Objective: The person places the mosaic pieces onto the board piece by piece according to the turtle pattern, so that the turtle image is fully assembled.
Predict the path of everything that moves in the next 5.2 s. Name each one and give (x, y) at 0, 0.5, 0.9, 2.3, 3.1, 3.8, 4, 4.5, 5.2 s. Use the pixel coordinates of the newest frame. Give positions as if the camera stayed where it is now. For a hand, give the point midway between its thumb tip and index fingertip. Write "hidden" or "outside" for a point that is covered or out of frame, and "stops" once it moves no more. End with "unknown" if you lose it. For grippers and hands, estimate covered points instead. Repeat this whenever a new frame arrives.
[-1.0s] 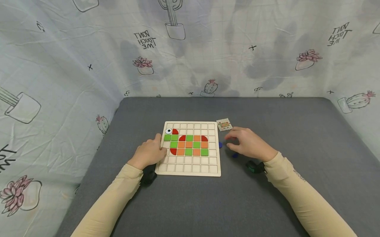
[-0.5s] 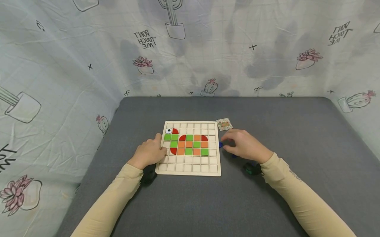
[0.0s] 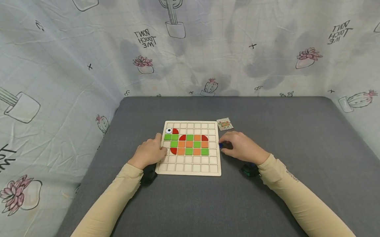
right hand: (219, 148) (217, 149) (217, 149) (224, 147) (222, 147) (208, 145) stops

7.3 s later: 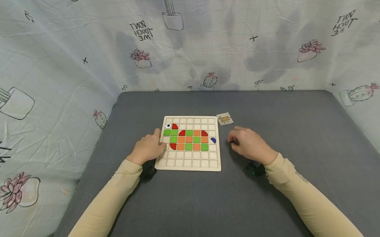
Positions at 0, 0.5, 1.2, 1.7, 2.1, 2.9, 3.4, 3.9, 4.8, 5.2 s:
right hand: (231, 144) (212, 145) (181, 156) (175, 157) (176, 158) (175, 159) (190, 152) (216, 150) (252, 155) (248, 160)

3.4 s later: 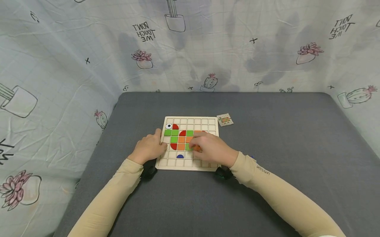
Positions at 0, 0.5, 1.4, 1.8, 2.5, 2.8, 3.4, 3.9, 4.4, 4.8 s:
blue semicircle mosaic piece: (252, 160) (252, 160) (252, 160) (250, 160) (247, 159) (231, 157) (202, 153) (196, 155) stops
right hand: (190, 152) (217, 150) (252, 155) (248, 160) (244, 162) (233, 156) (200, 156) (194, 157) stops

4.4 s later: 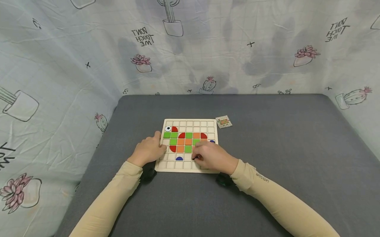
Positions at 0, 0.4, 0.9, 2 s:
right hand: (192, 160) (193, 160) (193, 161) (211, 126)

